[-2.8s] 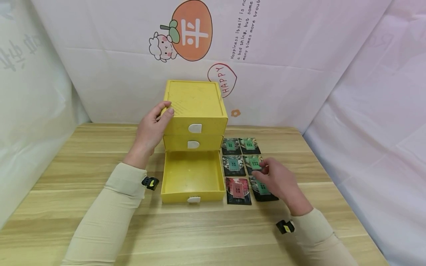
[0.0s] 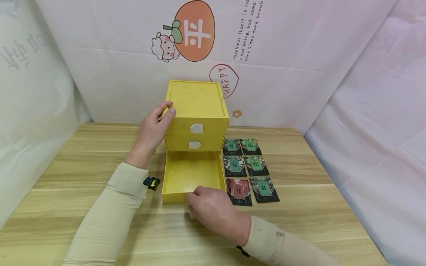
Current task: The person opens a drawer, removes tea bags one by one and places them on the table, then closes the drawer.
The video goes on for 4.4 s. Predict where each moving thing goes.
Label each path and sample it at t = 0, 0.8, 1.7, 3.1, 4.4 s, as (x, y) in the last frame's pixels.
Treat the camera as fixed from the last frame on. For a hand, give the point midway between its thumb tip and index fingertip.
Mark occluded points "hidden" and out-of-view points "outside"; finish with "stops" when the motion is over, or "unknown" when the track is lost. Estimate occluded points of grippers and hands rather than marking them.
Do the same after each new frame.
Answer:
yellow plastic drawer with white handle: (194, 181) (194, 181) (194, 173) (190, 165) (189, 160)
right hand: (194, 204) (203, 201) (206, 191) (199, 171) (199, 162)

